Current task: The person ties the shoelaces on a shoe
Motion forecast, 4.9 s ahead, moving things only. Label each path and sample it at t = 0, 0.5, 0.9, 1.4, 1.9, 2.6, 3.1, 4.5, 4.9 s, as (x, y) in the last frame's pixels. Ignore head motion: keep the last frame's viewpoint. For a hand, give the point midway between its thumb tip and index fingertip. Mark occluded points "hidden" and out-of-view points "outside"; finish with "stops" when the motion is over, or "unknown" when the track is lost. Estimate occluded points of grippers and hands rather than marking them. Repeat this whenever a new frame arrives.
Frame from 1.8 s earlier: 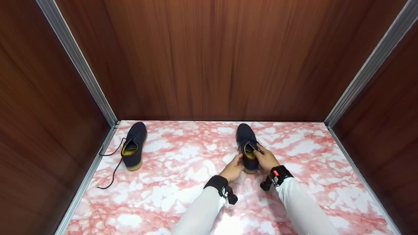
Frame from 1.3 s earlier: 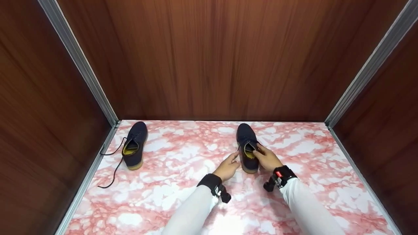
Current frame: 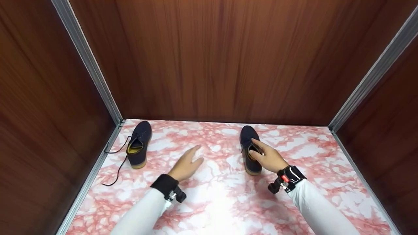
navy shoe with yellow lining: (139, 144) (139, 144) (139, 144) (140, 144) (140, 143) (145, 144) (170, 145) (211, 164) (218, 169)
dark shoelace: (127, 154) (127, 154) (127, 154) (127, 154) (127, 136) (132, 136) (150, 142) (194, 157) (202, 163)
left hand: (205, 148) (179, 140) (156, 135) (132, 138) (135, 146) (140, 152) (161, 155) (203, 172) (204, 172)
right hand: (254, 143) (244, 142) (235, 145) (223, 149) (214, 154) (210, 156) (212, 155) (219, 153) (227, 157)

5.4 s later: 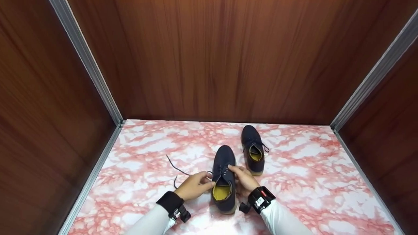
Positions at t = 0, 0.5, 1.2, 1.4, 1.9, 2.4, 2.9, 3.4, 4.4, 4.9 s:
dark shoelace: (210, 172) (196, 176) (198, 177) (198, 177) (225, 175) (227, 174) stops
left hand: (217, 179) (220, 180) (224, 179) (224, 179) (221, 181) (222, 181) (221, 181) (217, 180) (213, 151) (209, 144)
right hand: (231, 165) (232, 167) (238, 171) (237, 171) (235, 178) (239, 172) (247, 163) (258, 156) (265, 152) (265, 152)

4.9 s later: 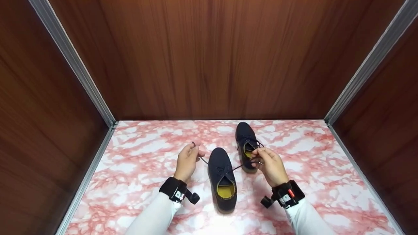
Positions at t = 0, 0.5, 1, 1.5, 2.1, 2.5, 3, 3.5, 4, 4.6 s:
dark shoelace: (223, 172) (224, 171) (224, 171) (232, 166) (233, 165) (234, 162) (233, 163) stops
left hand: (203, 143) (204, 143) (214, 139) (231, 150) (232, 161) (237, 165) (233, 162) stops
right hand: (259, 149) (258, 149) (258, 145) (256, 146) (251, 142) (237, 136) (233, 137) (242, 142) (242, 152) (235, 159)

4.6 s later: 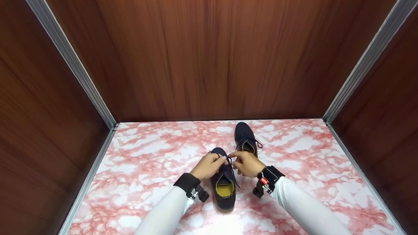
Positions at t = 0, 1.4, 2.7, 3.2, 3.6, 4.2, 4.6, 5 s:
dark shoelace: (231, 163) (231, 165) (228, 167) (227, 165) (222, 166) stops
left hand: (230, 159) (224, 156) (222, 154) (223, 155) (222, 157) (219, 160) (218, 161) (218, 163)
right hand: (234, 159) (252, 175) (241, 160) (235, 166) (228, 171) (230, 170) (238, 166) (235, 157)

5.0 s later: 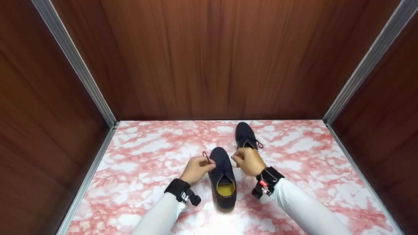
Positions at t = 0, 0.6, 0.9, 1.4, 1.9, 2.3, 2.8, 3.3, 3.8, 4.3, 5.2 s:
left hand: (219, 163) (217, 169) (217, 170) (217, 170) (217, 169) (217, 168) (215, 167) (216, 164) (210, 158) (208, 158) (203, 163)
right hand: (236, 157) (231, 154) (228, 157) (225, 163) (225, 163) (230, 151) (239, 140) (241, 140) (252, 139) (264, 143) (278, 150)

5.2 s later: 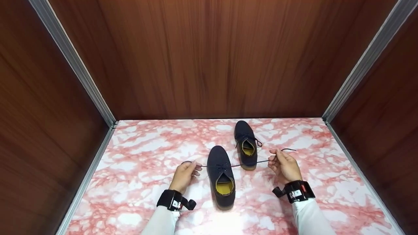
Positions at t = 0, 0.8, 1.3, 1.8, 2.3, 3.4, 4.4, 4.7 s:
left hand: (202, 161) (199, 166) (201, 166) (203, 166) (204, 166) (204, 161) (212, 166) (211, 167)
right hand: (277, 148) (280, 157) (274, 159) (270, 161) (267, 162) (274, 158) (228, 132) (216, 134)

